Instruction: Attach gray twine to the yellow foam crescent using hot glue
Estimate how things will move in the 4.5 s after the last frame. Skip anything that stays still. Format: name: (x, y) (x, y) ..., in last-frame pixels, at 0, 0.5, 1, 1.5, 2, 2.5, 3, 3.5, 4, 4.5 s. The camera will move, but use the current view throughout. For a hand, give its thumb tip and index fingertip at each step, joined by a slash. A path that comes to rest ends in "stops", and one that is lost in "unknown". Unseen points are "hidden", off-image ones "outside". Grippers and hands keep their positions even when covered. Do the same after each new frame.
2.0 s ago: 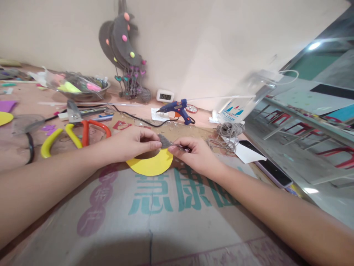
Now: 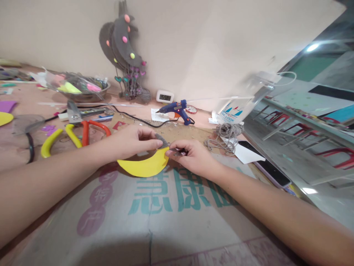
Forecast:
small dark thread snips: (179, 151) (178, 152) (177, 153) (177, 153) (177, 153) (177, 153) (177, 153) (187, 143) (180, 148) (181, 148)
left hand: (163, 144)/(154, 150) (163, 139)/(159, 144) (161, 139)/(158, 146) (162, 140)/(157, 149) (163, 144)/(157, 150) (163, 141)/(157, 147) (160, 137)/(156, 144) (165, 147)/(155, 152) (165, 150)/(161, 153) (165, 150)/(160, 152)
right hand: (167, 154)/(168, 158) (166, 155)/(168, 159) (166, 154)/(167, 159) (165, 155)/(166, 159) (167, 155)/(165, 158) (165, 156)/(166, 160) (166, 155)/(166, 159) (173, 141)/(172, 144) (168, 149)/(170, 155) (167, 149)/(170, 155)

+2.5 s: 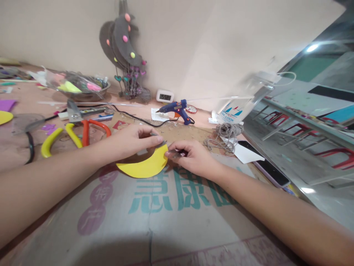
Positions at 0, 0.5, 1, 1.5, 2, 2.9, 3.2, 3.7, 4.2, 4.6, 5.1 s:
small dark thread snips: (177, 152) (177, 153) (187, 143) (180, 147) (181, 147) (174, 143) (173, 144) (172, 145) (173, 143) (172, 144) (170, 145)
left hand: (163, 140)/(157, 147) (160, 136)/(157, 143) (165, 147)/(155, 151) (165, 150)/(161, 153) (165, 149)/(160, 152) (164, 145)/(159, 149) (164, 145)/(159, 149) (163, 144)/(158, 149) (164, 144)/(155, 150) stops
right hand: (165, 155)/(166, 160) (166, 155)/(166, 158) (173, 140)/(172, 143) (168, 148)/(170, 155) (167, 149)/(170, 154) (176, 146)/(169, 138) (175, 147)/(169, 140) (174, 147)/(168, 141) (176, 145)/(169, 139) (175, 147)/(168, 140) (174, 147)/(168, 142)

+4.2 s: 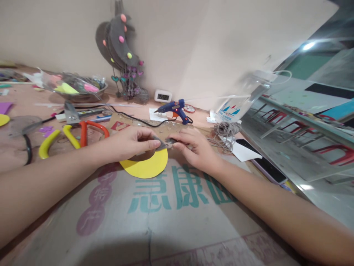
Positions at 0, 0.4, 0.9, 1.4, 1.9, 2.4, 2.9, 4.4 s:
small dark thread snips: (171, 143) (170, 143) (169, 145) (168, 146) (169, 144) (168, 146) (172, 140) (176, 153)
right hand: (174, 144)/(168, 139) (173, 146)/(166, 140) (172, 147)/(166, 141) (171, 148)/(165, 143) (172, 147)/(166, 142) (172, 148)/(165, 142) (174, 143)/(167, 137) (165, 154)/(164, 156)

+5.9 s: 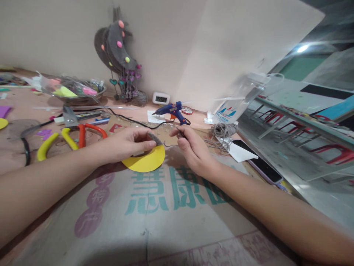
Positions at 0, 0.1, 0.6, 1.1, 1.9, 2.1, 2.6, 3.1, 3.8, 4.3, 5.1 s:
small dark thread snips: (181, 135) (179, 133) (172, 138) (171, 143) (170, 145) (170, 145) (169, 143) (169, 145) (169, 142) (178, 147) (185, 136)
left hand: (159, 145)/(158, 146) (159, 144)/(159, 146) (158, 145)/(157, 148) (158, 145)/(155, 150) (158, 148)/(155, 152) (158, 148)/(154, 152) stops
right hand: (180, 139)/(172, 134) (178, 137)/(170, 129) (172, 142)/(166, 134) (171, 145)/(165, 140) (171, 146)/(163, 143) (170, 146)/(164, 143) (171, 145)/(165, 140) (170, 147)/(164, 142) (171, 144)/(164, 138) (173, 148)/(162, 141) (175, 135)/(171, 131)

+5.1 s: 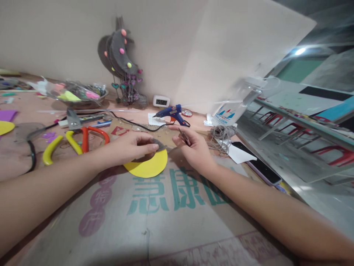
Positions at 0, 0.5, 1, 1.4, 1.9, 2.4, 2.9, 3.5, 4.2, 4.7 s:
yellow foam crescent with twine-wrapped tip: (150, 168) (153, 169) (157, 173) (155, 175) (155, 174) (156, 174) (152, 175) (153, 176) (152, 165) (152, 163)
small dark thread snips: (184, 138) (175, 149) (174, 149) (173, 149) (174, 150) (173, 149) (172, 153) (173, 154) (177, 148) (176, 146)
left hand: (161, 147)/(152, 155) (158, 147)/(162, 139) (159, 150)/(161, 146) (162, 149)/(155, 154) (160, 146)/(154, 153) (157, 142)/(154, 152) (159, 145)/(155, 151) (159, 148)/(157, 151) (160, 145)/(154, 152) (160, 142)/(157, 146)
right hand: (175, 138)/(171, 134) (164, 151)/(168, 159) (164, 150)/(166, 157) (164, 151)/(166, 158) (164, 150)/(167, 157) (164, 150)/(167, 157) (165, 156)/(163, 159) (166, 158)/(163, 160) (167, 148)/(168, 154) (167, 147)/(170, 154)

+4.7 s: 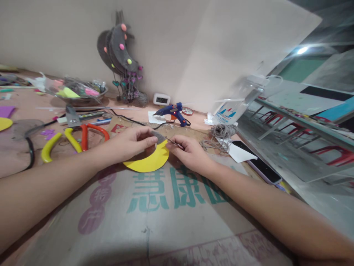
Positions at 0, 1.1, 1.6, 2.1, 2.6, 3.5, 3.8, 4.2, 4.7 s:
yellow foam crescent with twine-wrapped tip: (152, 161) (172, 163) (164, 160) (167, 163) (164, 159) stops
small dark thread snips: (177, 145) (179, 135) (176, 147) (176, 150) (167, 141) (166, 144) stops
left hand: (160, 140)/(157, 144) (160, 141)/(152, 148) (159, 141)/(155, 146) (162, 147)/(157, 150) (159, 141)/(154, 146) stops
right hand: (167, 145)/(170, 152) (174, 134)/(172, 139) (166, 147)/(167, 143) (163, 150)/(162, 153) (170, 145)/(164, 136) (169, 147)/(165, 141) stops

